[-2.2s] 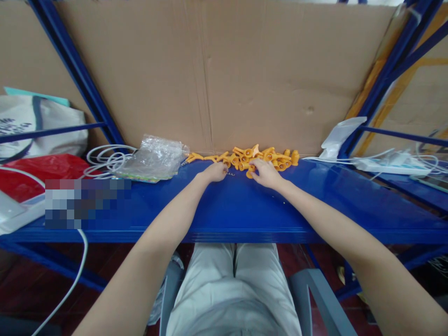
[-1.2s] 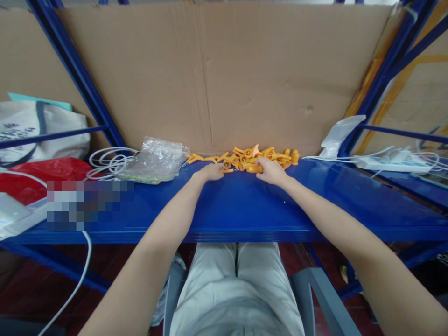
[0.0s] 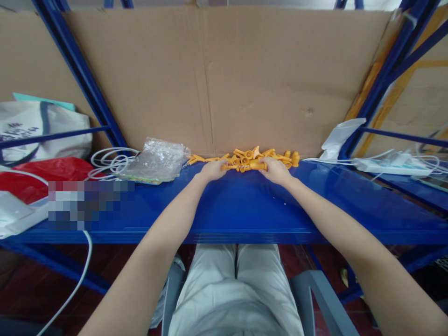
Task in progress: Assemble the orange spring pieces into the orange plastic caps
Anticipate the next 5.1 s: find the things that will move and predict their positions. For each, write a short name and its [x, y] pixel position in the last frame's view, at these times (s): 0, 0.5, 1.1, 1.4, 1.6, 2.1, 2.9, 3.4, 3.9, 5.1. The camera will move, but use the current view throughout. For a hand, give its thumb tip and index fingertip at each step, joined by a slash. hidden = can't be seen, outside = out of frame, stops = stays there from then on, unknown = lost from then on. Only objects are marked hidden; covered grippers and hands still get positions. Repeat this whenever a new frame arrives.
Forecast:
orange T-handle spring piece: [229, 167] [232, 166] [236, 167] [235, 167] [235, 166] [234, 165] [233, 164] [236, 164] [236, 164] [260, 147]
orange plastic cap: [257, 166] [253, 168] [255, 169] [253, 168] [252, 166] [252, 165] [252, 163] [254, 164] [253, 164] [269, 149]
left hand: [225, 170]/[227, 166] [230, 169]/[233, 165] [234, 171]/[236, 166] [232, 170]/[234, 164] [233, 169]/[234, 163] [233, 169]/[234, 162] [231, 168]/[233, 161] [235, 167]/[236, 160] [235, 167]/[235, 160] [216, 169]/[216, 163]
right hand: [260, 169]/[257, 163] [255, 170]/[252, 166] [254, 158]/[259, 168] [256, 171]/[255, 163] [255, 165]/[257, 169] [253, 165]/[256, 167] [249, 166]/[255, 168] [255, 157]/[255, 170] [252, 163]/[254, 169] [262, 152]/[263, 148]

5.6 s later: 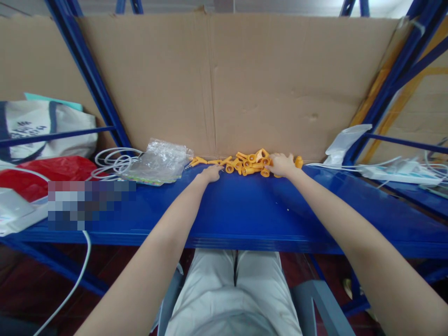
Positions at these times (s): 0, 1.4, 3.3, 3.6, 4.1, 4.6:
orange T-handle spring piece: [214, 162] [242, 185] [232, 180] [234, 179] [232, 173] [234, 170]
orange plastic cap: [299, 164] [299, 164] [301, 168] [304, 159] [257, 171] [253, 171]
left hand: [218, 174]/[224, 169] [242, 187]/[244, 189] [224, 180]/[229, 179] [225, 182]/[228, 181] [225, 178]/[228, 171] [231, 175]/[233, 169]
right hand: [266, 165]/[267, 159] [298, 168]/[297, 161] [291, 172]/[294, 169] [300, 163]/[304, 158] [263, 173]/[256, 171] [254, 173]/[246, 169]

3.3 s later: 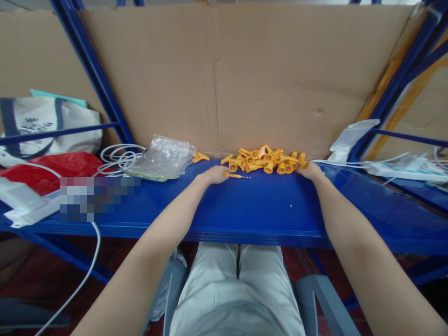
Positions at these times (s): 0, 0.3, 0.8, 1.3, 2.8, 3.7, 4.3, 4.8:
orange T-handle spring piece: [234, 175] [237, 175] [235, 169] [236, 166] stops
orange plastic cap: [304, 164] [308, 155] [260, 167] [256, 166] stops
left hand: [226, 176]/[232, 175] [227, 178]/[231, 177] [228, 174]/[230, 167] [233, 171]/[236, 165] stops
right hand: [294, 168]/[296, 166] [303, 159]/[307, 154] [266, 170]/[258, 167] [257, 170]/[249, 165] [256, 160]/[257, 164] [253, 163]/[260, 169] [252, 171]/[258, 168] [253, 159]/[258, 172]

